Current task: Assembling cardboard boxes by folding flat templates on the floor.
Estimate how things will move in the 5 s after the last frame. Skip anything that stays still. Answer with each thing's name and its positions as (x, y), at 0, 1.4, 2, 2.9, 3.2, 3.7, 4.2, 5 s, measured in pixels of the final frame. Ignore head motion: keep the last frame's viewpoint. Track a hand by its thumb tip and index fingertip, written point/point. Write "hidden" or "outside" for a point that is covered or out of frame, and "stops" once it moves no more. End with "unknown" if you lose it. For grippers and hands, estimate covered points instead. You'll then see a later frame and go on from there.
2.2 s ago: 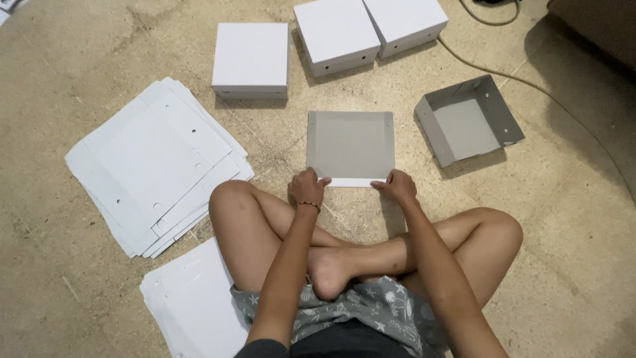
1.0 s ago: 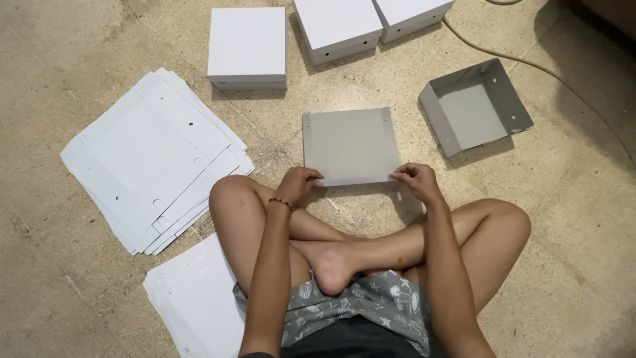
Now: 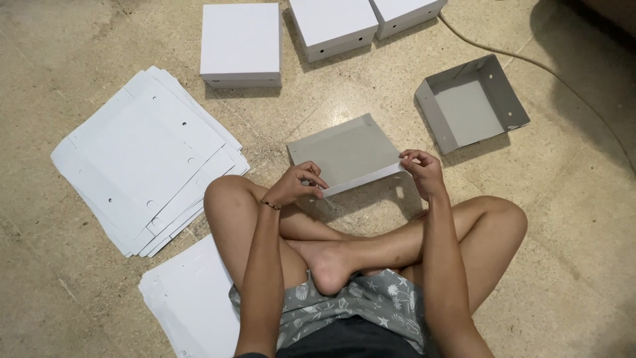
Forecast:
shallow cardboard box lid, white outside and grey inside: (347, 156) (346, 146) (348, 147) (344, 145) (340, 143) (338, 141) stops
left hand: (324, 196)/(325, 186) (314, 184)/(309, 178) (318, 182)/(314, 181) (371, 189)/(362, 181) (372, 186)/(369, 179) stops
right hand: (399, 162)/(410, 162) (379, 181)/(391, 176) (378, 181)/(389, 178) (390, 181)/(388, 184) (385, 178)/(380, 183) (380, 178)/(378, 179) (378, 178)/(378, 179) (374, 179)/(375, 182)

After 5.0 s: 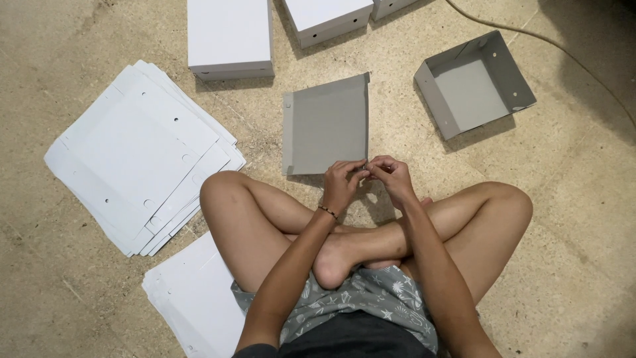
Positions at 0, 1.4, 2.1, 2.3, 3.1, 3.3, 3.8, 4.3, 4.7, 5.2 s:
shallow cardboard box lid, white outside and grey inside: (326, 126) (324, 101) (331, 124) (329, 123) (348, 112) (349, 113) (339, 119) (337, 121) (343, 116) (330, 128)
left hand: (367, 173)/(365, 162) (301, 154)/(304, 151) (364, 165)/(381, 156) (370, 152)/(369, 154) (386, 129)/(378, 120) (386, 133)/(384, 130) (379, 141)/(379, 139) (378, 145)/(380, 143) (388, 143)/(387, 136) (388, 143)/(380, 146)
right hand: (368, 166)/(368, 168) (372, 167)/(375, 164) (371, 172)/(371, 171) (376, 167)/(377, 166) (397, 136)/(397, 131) (399, 135)/(399, 132) (389, 140)/(391, 136) (388, 141)/(389, 137) (387, 150)/(389, 137) (408, 162)/(403, 137)

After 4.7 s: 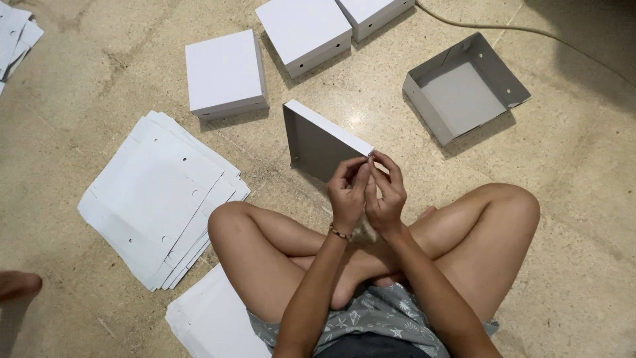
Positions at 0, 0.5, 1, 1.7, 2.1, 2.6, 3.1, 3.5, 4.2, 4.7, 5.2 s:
shallow cardboard box lid, white outside and grey inside: (323, 147) (321, 157) (340, 177) (352, 156) (352, 160) (346, 160) (348, 156) stops
left hand: (369, 167)/(367, 160) (378, 164)/(371, 167) (304, 185)/(306, 170) (315, 181)/(307, 167) (308, 188)/(307, 189) (311, 190)/(305, 188) (324, 198)/(323, 197) (322, 196)/(321, 193) (328, 192)/(329, 190) (340, 209)/(346, 189) (345, 208)/(332, 191)
right hand: (369, 173)/(369, 160) (398, 180)/(389, 157) (376, 187)/(380, 183) (397, 182)/(404, 175) (399, 180)/(404, 189) (390, 182)/(401, 181) (391, 195)/(388, 191) (390, 192)/(390, 186) (381, 186)/(387, 185) (371, 200)/(353, 187) (386, 205)/(383, 190)

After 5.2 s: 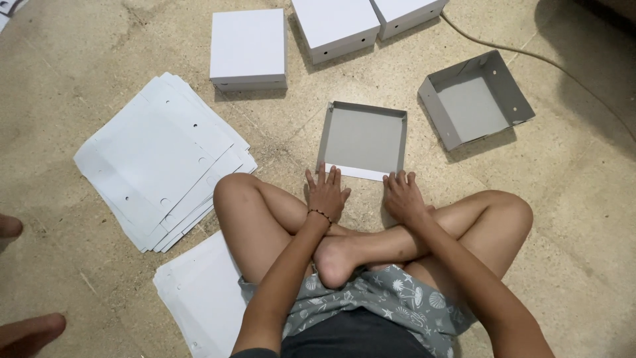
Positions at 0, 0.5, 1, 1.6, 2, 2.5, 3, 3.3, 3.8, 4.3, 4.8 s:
shallow cardboard box lid, white outside and grey inside: (363, 141) (362, 143) (360, 145) (354, 147) (360, 150) (361, 151) (358, 145) (359, 144) (355, 130) (355, 128) (351, 125)
left hand: (351, 188)/(339, 171) (352, 192)/(340, 174) (352, 192)/(342, 176) (317, 107)/(306, 111) (323, 111)/(324, 114) (329, 119)/(325, 116) (388, 182)/(379, 181) (389, 179)/(388, 175) (392, 170)/(390, 159) stops
right hand: (389, 192)/(387, 178) (383, 196)/(380, 181) (385, 195)/(379, 182) (395, 172)/(407, 162) (392, 170)/(399, 168) (396, 172)/(401, 167) (399, 175)/(397, 185) (393, 181)/(394, 185) (396, 163)/(393, 165) stops

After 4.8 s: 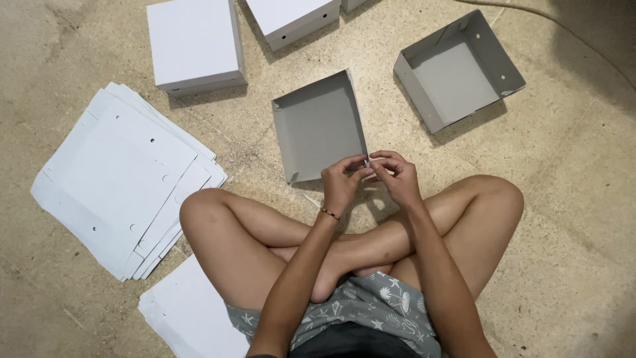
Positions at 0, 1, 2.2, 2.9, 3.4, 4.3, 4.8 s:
shallow cardboard box lid, white outside and grey inside: (320, 127) (305, 139) (320, 141) (321, 163) (318, 163) (316, 162) (305, 158)
left hand: (373, 172)/(366, 157) (362, 149)/(349, 144) (374, 156)/(366, 124) (368, 143)/(363, 137) (370, 149)/(368, 145) (367, 153)/(371, 144) (352, 132)/(351, 131)
right hand: (373, 164)/(369, 166) (383, 181)/(370, 141) (381, 143)/(384, 144) (381, 145)/(380, 144) (377, 146)/(375, 145) (373, 146)/(371, 146) (365, 167)/(353, 147)

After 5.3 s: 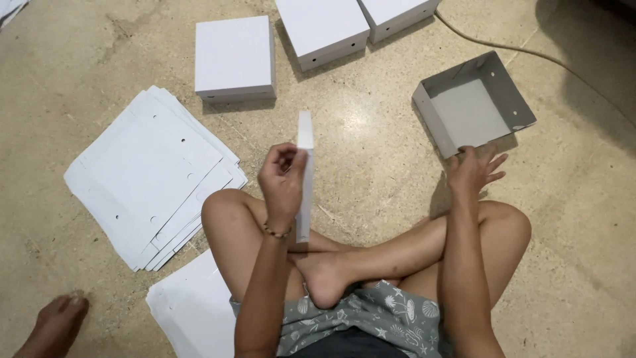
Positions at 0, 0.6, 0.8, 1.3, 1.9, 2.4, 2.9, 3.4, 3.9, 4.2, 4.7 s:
shallow cardboard box lid, white outside and grey inside: (305, 176) (268, 261) (275, 270) (312, 269) (345, 227) (336, 200) (315, 171) (322, 177) (337, 167) (342, 159) (342, 159)
deep cardboard box base with grey interior: (472, 106) (309, 187) (241, 217) (241, 217) (241, 217) (241, 217) (241, 217) hidden hidden hidden hidden
left hand: (302, 150)/(298, 147) (187, 255)/(189, 244) (194, 256)/(201, 244) (236, 245)/(244, 240) (297, 283)/(287, 248) (307, 250)/(289, 226) (284, 208)/(271, 199) (295, 214)/(277, 208) (310, 199)/(297, 197) (312, 192)/(301, 189) (315, 188)/(304, 187)
right hand: (453, 159)/(462, 150) (331, 213)/(330, 205) (335, 208)/(331, 202) (359, 263)/(361, 240) (399, 225)/(403, 207) (380, 198)/(384, 182) (355, 162)/(366, 153) (369, 179)/(383, 180) (383, 187)/(388, 193) (387, 184)/(391, 188) (384, 182)/(390, 186)

